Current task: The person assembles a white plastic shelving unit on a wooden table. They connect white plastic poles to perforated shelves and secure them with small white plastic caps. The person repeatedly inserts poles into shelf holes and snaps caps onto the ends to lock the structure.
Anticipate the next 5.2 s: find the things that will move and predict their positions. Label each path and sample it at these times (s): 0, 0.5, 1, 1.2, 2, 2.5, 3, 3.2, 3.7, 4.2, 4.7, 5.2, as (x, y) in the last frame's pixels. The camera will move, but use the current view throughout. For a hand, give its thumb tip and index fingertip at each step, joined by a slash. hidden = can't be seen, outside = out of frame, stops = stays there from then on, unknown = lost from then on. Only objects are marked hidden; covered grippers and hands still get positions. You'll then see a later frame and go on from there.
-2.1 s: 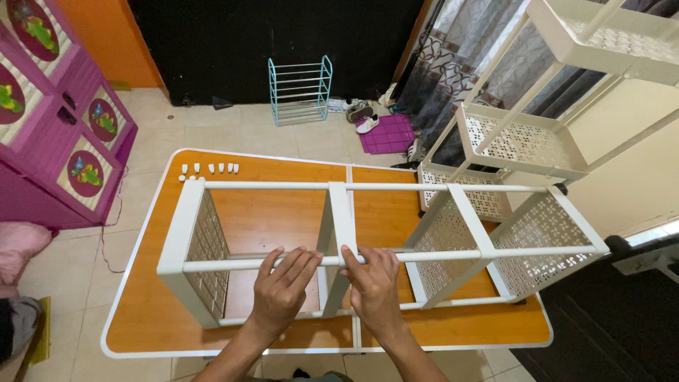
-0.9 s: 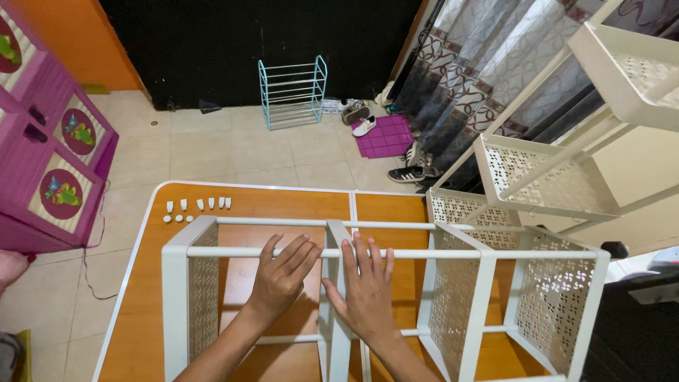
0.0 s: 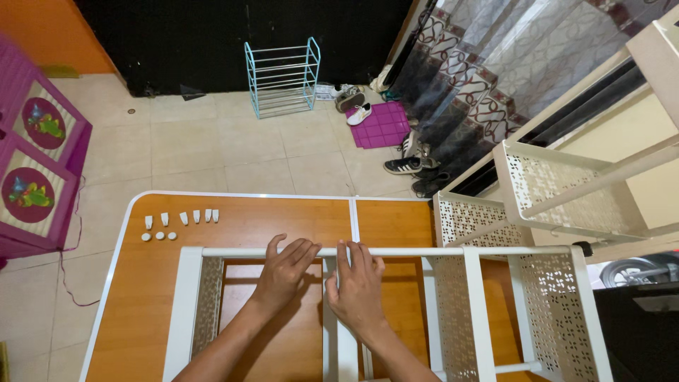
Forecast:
white plastic shelving unit: (390, 314) (385, 317) (383, 322) (382, 322) (383, 333) (383, 333) (383, 333) (383, 333) (383, 333) (384, 366) outside outside
left hand: (301, 266)/(317, 245) (301, 271)/(317, 248) (296, 275)/(311, 251) (294, 273)/(311, 251) (281, 326)/(287, 299) outside outside outside outside outside outside outside
right hand: (336, 275)/(342, 244) (334, 279)/(340, 246) (327, 282)/(331, 252) (326, 279)/(331, 251) (311, 347)/(317, 310) outside outside outside outside outside outside outside

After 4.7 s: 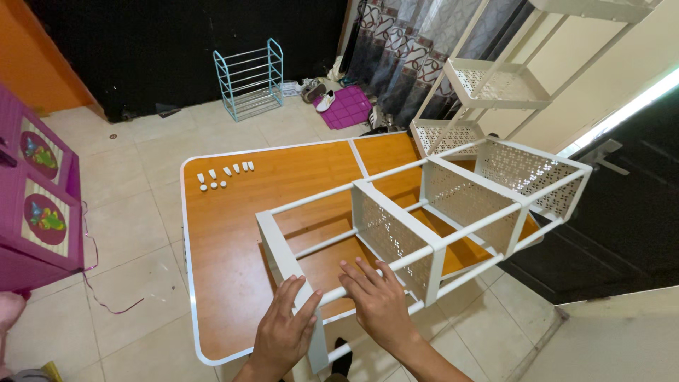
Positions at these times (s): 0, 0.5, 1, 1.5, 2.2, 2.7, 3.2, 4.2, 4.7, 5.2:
white plastic shelving unit: (424, 228) (431, 235) (430, 219) (441, 206) (439, 192) (436, 191) (431, 188) (424, 182) stops
left hand: (315, 314)/(319, 291) (301, 289)/(306, 269) (288, 231)/(291, 220) (289, 187)/(294, 183) (304, 173)/(310, 170) (298, 168)/(300, 161) (296, 187)/(291, 168) (290, 180)/(285, 172) (291, 184)/(284, 176) (295, 186)/(288, 180)
right hand: (354, 290)/(345, 277) (341, 273)/(338, 260) (340, 232)/(329, 216) (336, 195)/(323, 174) (344, 181)/(329, 157) (334, 173)/(329, 153) (323, 184)/(319, 166) (296, 195)/(299, 169) stops

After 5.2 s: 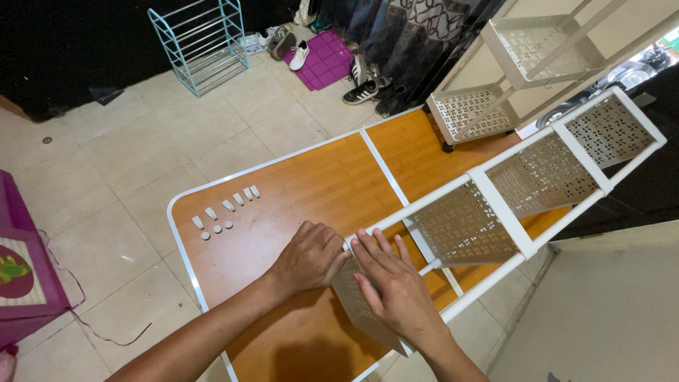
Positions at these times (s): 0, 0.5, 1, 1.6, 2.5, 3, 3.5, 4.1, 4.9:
white plastic shelving unit: (496, 212) (496, 210) (493, 211) (487, 195) stops
small round white cap: hidden (342, 251) (342, 247) (320, 311) (267, 326) (247, 254) (248, 233) (245, 231) (240, 220)
left hand: (348, 254)/(338, 248) (335, 251)/(332, 256) (341, 256)/(341, 254) (320, 339)/(311, 321) (240, 360)/(240, 353) (228, 268)/(230, 254) (233, 241)/(237, 231) (231, 241)/(235, 228) (239, 292)/(236, 285)
right hand: (358, 278)/(353, 240) (358, 279)/(355, 243) (356, 280)/(356, 243) (323, 334)/(318, 318) (268, 338)/(263, 323) (251, 258)/(249, 250) (251, 236)/(248, 229) (245, 233)/(247, 224) (248, 293)/(247, 280)

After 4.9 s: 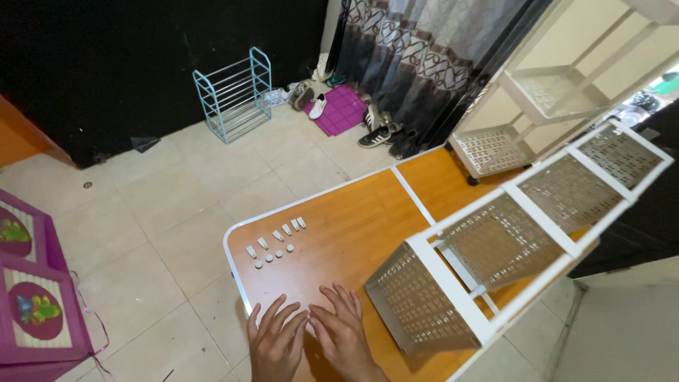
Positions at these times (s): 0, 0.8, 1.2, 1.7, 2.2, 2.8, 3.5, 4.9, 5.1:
white plastic shelving unit: (525, 228) (525, 228) (525, 228) (525, 228) (525, 228) (525, 228) (525, 228) (537, 229) (540, 230)
left hand: (303, 321)/(302, 312) outside outside outside outside (497, 362)/(485, 340) (478, 347)/(475, 329) (481, 366)/(484, 347) (483, 368)/(483, 344)
right hand: (313, 321)/(312, 308) outside outside outside outside/(565, 370) (511, 352)/(503, 326) (507, 340)/(485, 337) (478, 356)/(489, 362) (477, 353)/(488, 360)

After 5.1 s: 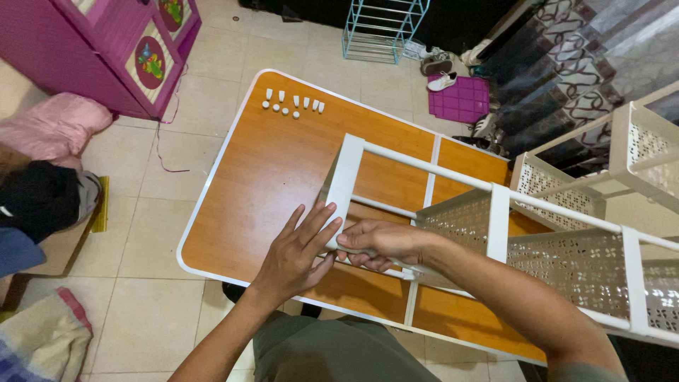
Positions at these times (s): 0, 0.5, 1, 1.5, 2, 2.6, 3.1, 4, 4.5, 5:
white plastic shelving unit: (509, 249) (507, 249) (503, 250) (501, 243) (501, 243) (501, 243) (491, 246) (494, 247) (507, 244) (507, 244)
left hand: (333, 256)/(341, 219) (333, 259)/(342, 224) (327, 257)/(338, 222) (332, 256)/(338, 220) (349, 201)/(356, 171) (351, 165)/(368, 140) (345, 161)/(364, 139) (341, 165)/(363, 146) (343, 174)/(361, 157) (376, 244)/(386, 227)
right hand: (337, 237)/(343, 258) (338, 236)/(354, 260) (331, 240)/(354, 267) (353, 240)/(355, 253) (385, 168)/(381, 165) (377, 143)/(373, 141) (364, 148)/(371, 170) (360, 147)/(385, 163) (383, 154)/(379, 150) (452, 238)/(451, 202)

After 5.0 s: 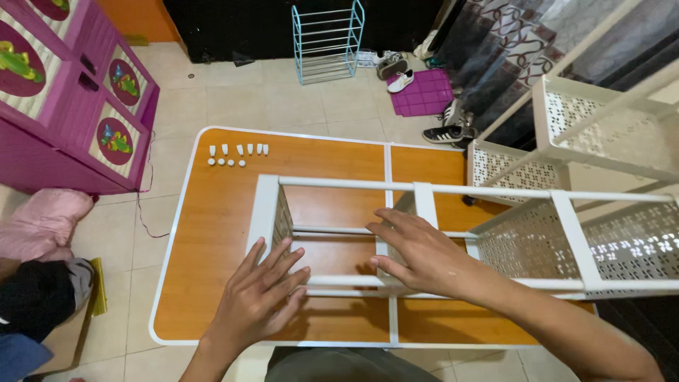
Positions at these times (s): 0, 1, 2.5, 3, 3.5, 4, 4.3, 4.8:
white plastic shelving unit: (462, 242) (478, 263) (465, 294) (450, 266) stops
left hand: (302, 289)/(305, 271) (298, 305)/(318, 287) (277, 283)/(300, 265) (285, 216)/(305, 193) (298, 199)/(314, 176) (298, 200)/(318, 182) (304, 203)/(320, 183) (310, 206)/(317, 188)
right hand: (376, 263)/(373, 225) (418, 301)/(414, 278) (414, 285)/(412, 270) (404, 225)/(401, 211) (414, 215)/(401, 191) (406, 220)/(394, 196) (402, 214)/(390, 196) (390, 211)/(390, 195)

